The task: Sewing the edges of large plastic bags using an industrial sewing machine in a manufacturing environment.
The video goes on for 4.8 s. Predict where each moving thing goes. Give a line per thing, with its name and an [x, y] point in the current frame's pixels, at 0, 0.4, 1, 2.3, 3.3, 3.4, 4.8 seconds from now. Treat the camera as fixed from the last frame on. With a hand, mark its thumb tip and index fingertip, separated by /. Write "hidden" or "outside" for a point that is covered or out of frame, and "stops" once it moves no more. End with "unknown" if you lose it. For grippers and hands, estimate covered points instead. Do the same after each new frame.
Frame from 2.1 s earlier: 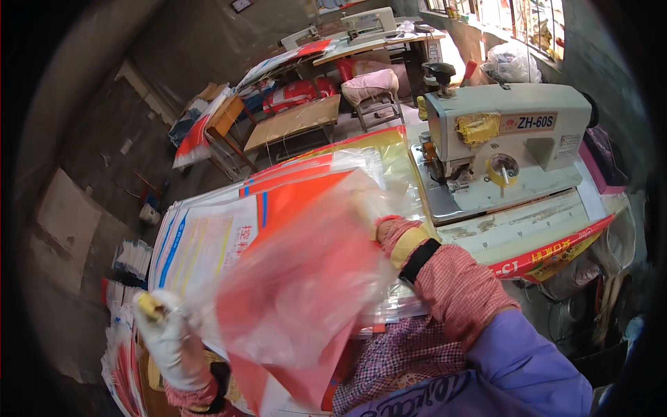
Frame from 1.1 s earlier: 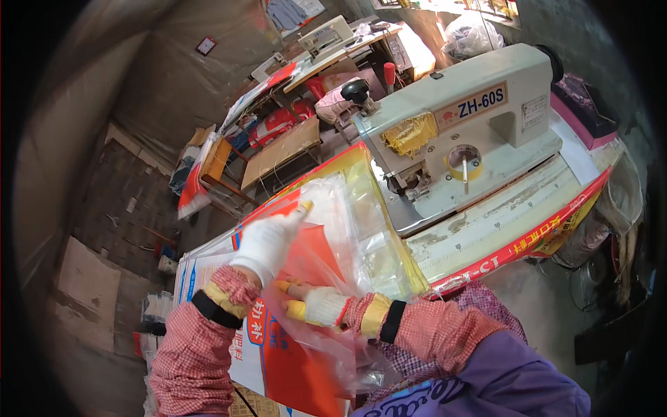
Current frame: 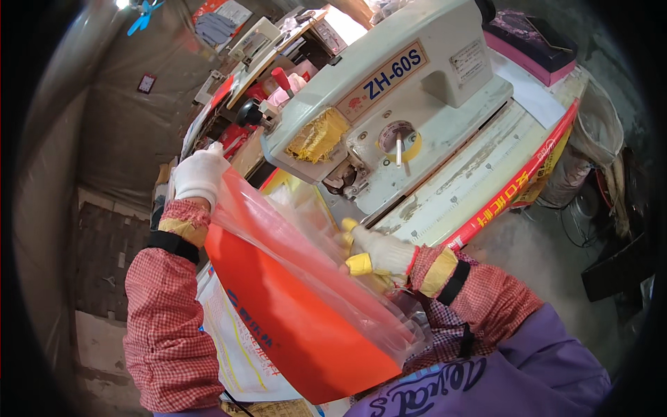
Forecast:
red and white plastic sack with clear liner: [281, 313] [289, 313] [282, 312] [325, 298] [293, 254] [289, 259] [264, 267]
left hand: [212, 158]/[213, 155] [221, 158]/[222, 154] [219, 159]/[217, 162] [313, 199]/[312, 196] [378, 288]/[368, 275] [373, 293]/[364, 284] [375, 366]/[367, 359]
right hand: [346, 262]/[345, 229] [372, 261]/[363, 223] [328, 287]/[331, 275] [417, 293]/[420, 283] [348, 218]/[347, 215] [347, 219]/[346, 216] [345, 213]/[340, 203]

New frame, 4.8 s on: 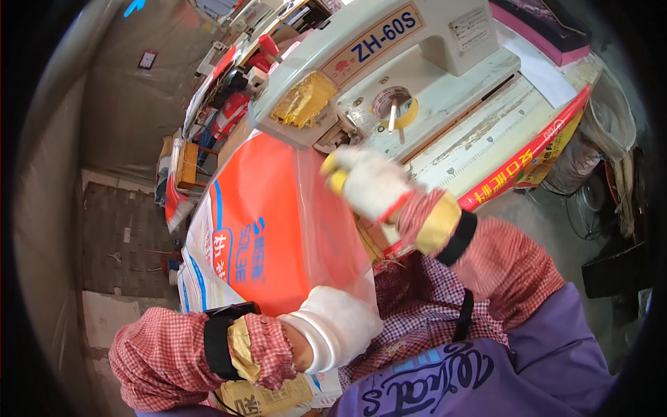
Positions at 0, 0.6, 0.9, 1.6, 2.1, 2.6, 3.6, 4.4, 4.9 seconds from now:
red and white plastic sack with clear liner: [250, 235] [254, 230] [250, 217] [265, 215] [251, 209] [251, 193] [248, 229] [247, 223] [240, 217]
left hand: [357, 341]/[351, 333] [366, 327]/[364, 318] [339, 322]/[333, 313] [372, 329]/[368, 328] [281, 316]/[275, 310] [360, 292]/[349, 286] [369, 334]/[368, 332] [357, 332]/[356, 327] [390, 307]/[391, 302]
right hand: [334, 180]/[329, 170] [342, 196]/[348, 188] [340, 198]/[345, 193] [339, 213]/[344, 211] [341, 203]/[346, 201] [340, 197]/[344, 193] [356, 175]/[371, 157] [360, 213]/[364, 211] [356, 217]/[359, 214]

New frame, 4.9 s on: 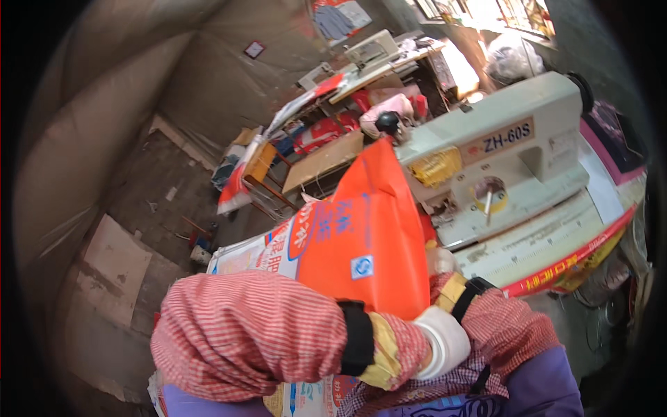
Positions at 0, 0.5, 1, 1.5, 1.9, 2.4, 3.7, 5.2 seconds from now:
red and white plastic sack with clear liner: [328, 235] [331, 214] [338, 248] [323, 199] [284, 241] [247, 242] [314, 303] [305, 348]
left hand: [435, 353]/[435, 350] [419, 330]/[428, 323] [408, 364]/[406, 364] [424, 261]/[422, 260] [336, 313]/[335, 315] [269, 216]/[254, 186] [246, 342]/[245, 334] [281, 405]/[282, 402]
right hand: [421, 274]/[424, 272] [412, 274]/[416, 273] [432, 257]/[436, 258] [421, 254]/[414, 244] [413, 252]/[405, 227] [354, 272]/[363, 268] [327, 268]/[311, 225] [412, 314]/[395, 295]

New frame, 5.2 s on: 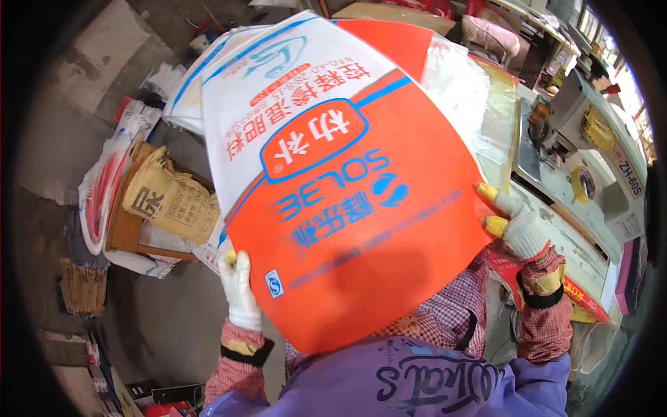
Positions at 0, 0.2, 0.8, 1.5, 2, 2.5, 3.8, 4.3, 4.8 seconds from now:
red and white plastic sack with clear liner: [333, 177] [304, 157] [290, 139] [177, 178] [263, 175] [288, 153] [270, 240] [277, 236] [277, 238]
left hand: [243, 250]/[242, 243] [235, 209]/[231, 200] [253, 236]/[269, 224] [232, 240]/[237, 230] [273, 288]/[274, 281] [309, 282]/[315, 275] [297, 302]/[295, 308] [299, 299]/[296, 310] [296, 297]/[293, 304]
right hand: [488, 221]/[482, 186] [486, 195]/[475, 176] [457, 162]/[448, 152] [465, 235]/[467, 219] [389, 190]/[380, 168] [541, 194]/[538, 164] [379, 244]/[371, 235] [389, 246]/[382, 237] [389, 249]/[384, 235]

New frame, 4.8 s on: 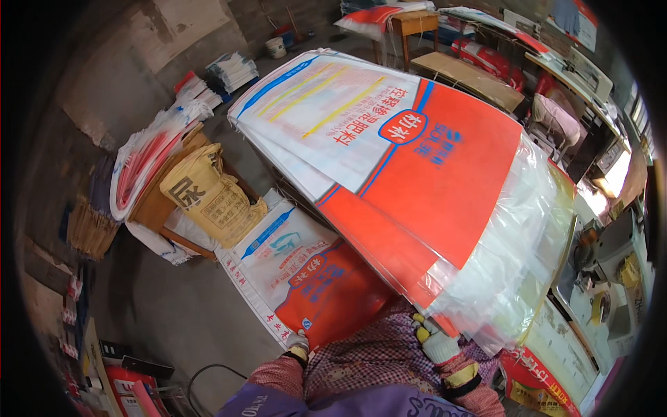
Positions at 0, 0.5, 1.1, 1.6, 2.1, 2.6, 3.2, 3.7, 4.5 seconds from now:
red and white plastic sack with clear liner: [310, 276] [419, 363] [419, 363] [419, 363] [419, 363] [419, 363] [419, 363] hidden hidden
red and white plastic sack with clear liner: [396, 133] [396, 133] [400, 139] [390, 163] [392, 189] [390, 173] [390, 194] [386, 213] [381, 219]
left hand: [306, 332]/[300, 336] [330, 269]/[328, 260] [475, 248]/[474, 240] [433, 329]/[438, 314] [454, 201]/[444, 208] [465, 299]/[463, 291] [476, 155]/[474, 156] [474, 161]/[451, 160] [546, 217]/[551, 217]
right hand: [419, 328]/[419, 314] [418, 364]/[415, 344] [502, 301]/[494, 294] [495, 277]/[484, 284] [505, 276]/[503, 277] [496, 263]/[483, 264] [507, 278]/[507, 282] [541, 213]/[535, 206] [495, 259]/[499, 214]

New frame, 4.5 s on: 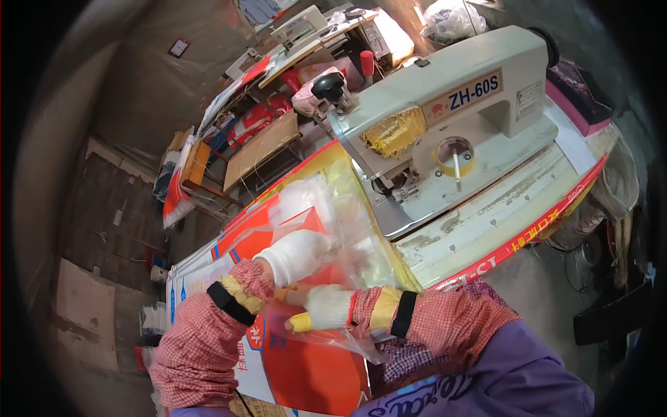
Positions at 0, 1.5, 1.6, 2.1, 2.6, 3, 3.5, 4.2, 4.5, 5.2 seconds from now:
red and white plastic sack with clear liner: [287, 334] [303, 302] [301, 306] [292, 304] [354, 313] [359, 309] [347, 312] [331, 239] [302, 216] [294, 237]
left hand: [307, 234]/[318, 220] [264, 121]/[266, 114] [262, 122]/[263, 113] [250, 123]/[248, 125] [356, 192]/[361, 186] [359, 183]/[361, 177] [350, 202]/[356, 199] [323, 156]/[329, 152] [420, 234]/[413, 226] [371, 294]/[348, 295]
right hand: [287, 323]/[275, 289] [413, 273]/[416, 246] [406, 275]/[408, 245] [358, 278]/[357, 273] [453, 310]/[450, 303] [462, 306]/[451, 289] [465, 321]/[456, 310] [394, 213]/[394, 211] [402, 216]/[396, 211] [388, 219]/[386, 216]

